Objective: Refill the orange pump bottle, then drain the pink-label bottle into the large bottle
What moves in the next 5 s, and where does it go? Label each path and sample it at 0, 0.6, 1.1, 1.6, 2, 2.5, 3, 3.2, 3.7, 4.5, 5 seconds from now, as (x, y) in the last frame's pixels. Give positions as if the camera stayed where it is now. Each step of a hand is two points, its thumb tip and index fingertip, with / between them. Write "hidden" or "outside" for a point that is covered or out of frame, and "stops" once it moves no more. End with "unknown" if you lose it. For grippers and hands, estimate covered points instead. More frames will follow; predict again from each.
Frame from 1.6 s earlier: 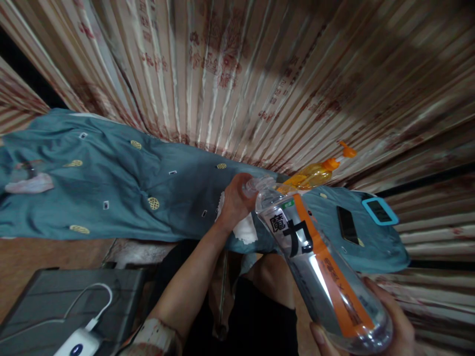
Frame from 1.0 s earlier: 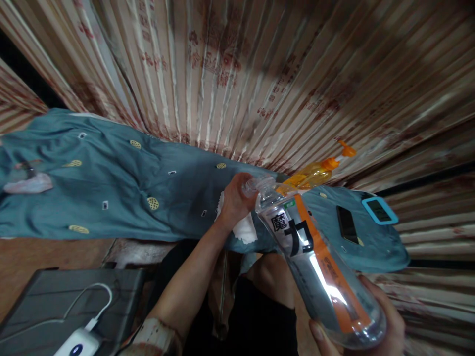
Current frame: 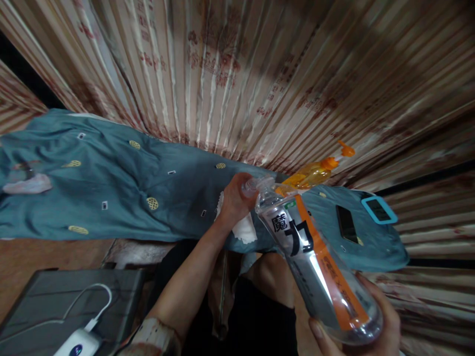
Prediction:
right hand: (307, 311)/(363, 277) (310, 311)/(376, 278) (310, 311)/(363, 278) (313, 317)/(371, 285) (313, 316)/(369, 283) (313, 314)/(364, 283) (312, 314)/(372, 281) (313, 314)/(366, 282) (313, 312)/(374, 281) (313, 315)/(375, 284) (311, 312)/(369, 280)

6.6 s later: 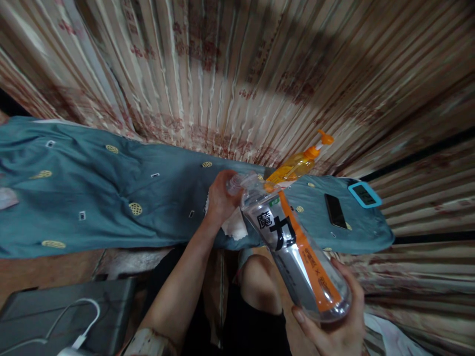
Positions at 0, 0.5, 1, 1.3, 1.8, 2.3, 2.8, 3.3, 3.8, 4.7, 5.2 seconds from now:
large clear bottle with orange and silver label: (294, 249) (293, 249) (293, 247) (295, 250) (300, 253) (302, 254) (304, 256) stops
right hand: (290, 295)/(334, 266) (291, 297)/(335, 266) (291, 298)/(339, 265) (293, 299)/(339, 268) (295, 300)/(342, 269) (296, 304)/(349, 267) (297, 309)/(360, 268) unknown

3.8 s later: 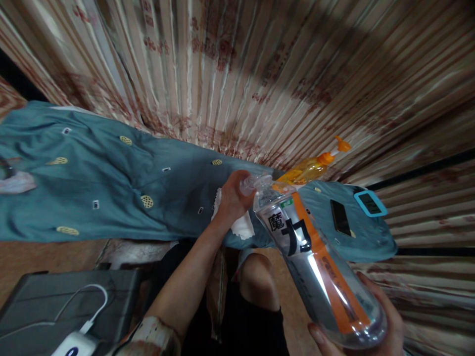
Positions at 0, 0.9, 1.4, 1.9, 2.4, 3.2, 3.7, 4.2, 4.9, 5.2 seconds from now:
right hand: (306, 313)/(356, 279) (308, 310)/(358, 276) (307, 312)/(362, 276) (309, 311)/(362, 275) (308, 310)/(358, 277) (307, 309)/(354, 277) (310, 306)/(367, 276) (309, 313)/(369, 280) (306, 309)/(365, 275) (308, 307)/(370, 278)

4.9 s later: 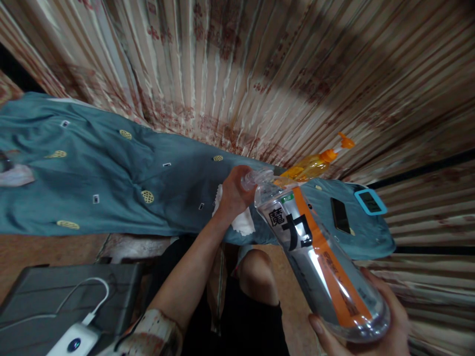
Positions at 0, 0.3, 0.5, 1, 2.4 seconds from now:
large clear bottle with orange and silver label: (318, 256) (318, 256) (317, 257) (312, 257) (305, 258)
right hand: (306, 304)/(366, 271) (308, 302)/(370, 275) (305, 304)/(365, 273) (305, 304)/(361, 276) (295, 312)/(344, 282)

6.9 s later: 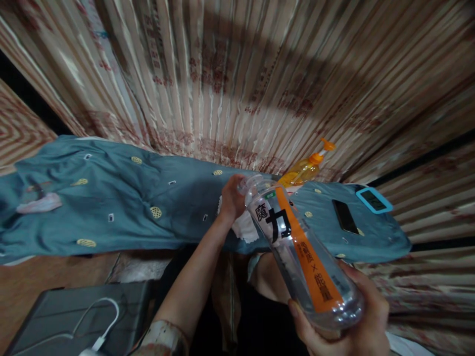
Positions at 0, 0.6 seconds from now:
right hand: (295, 294)/(348, 264) (296, 292)/(338, 263)

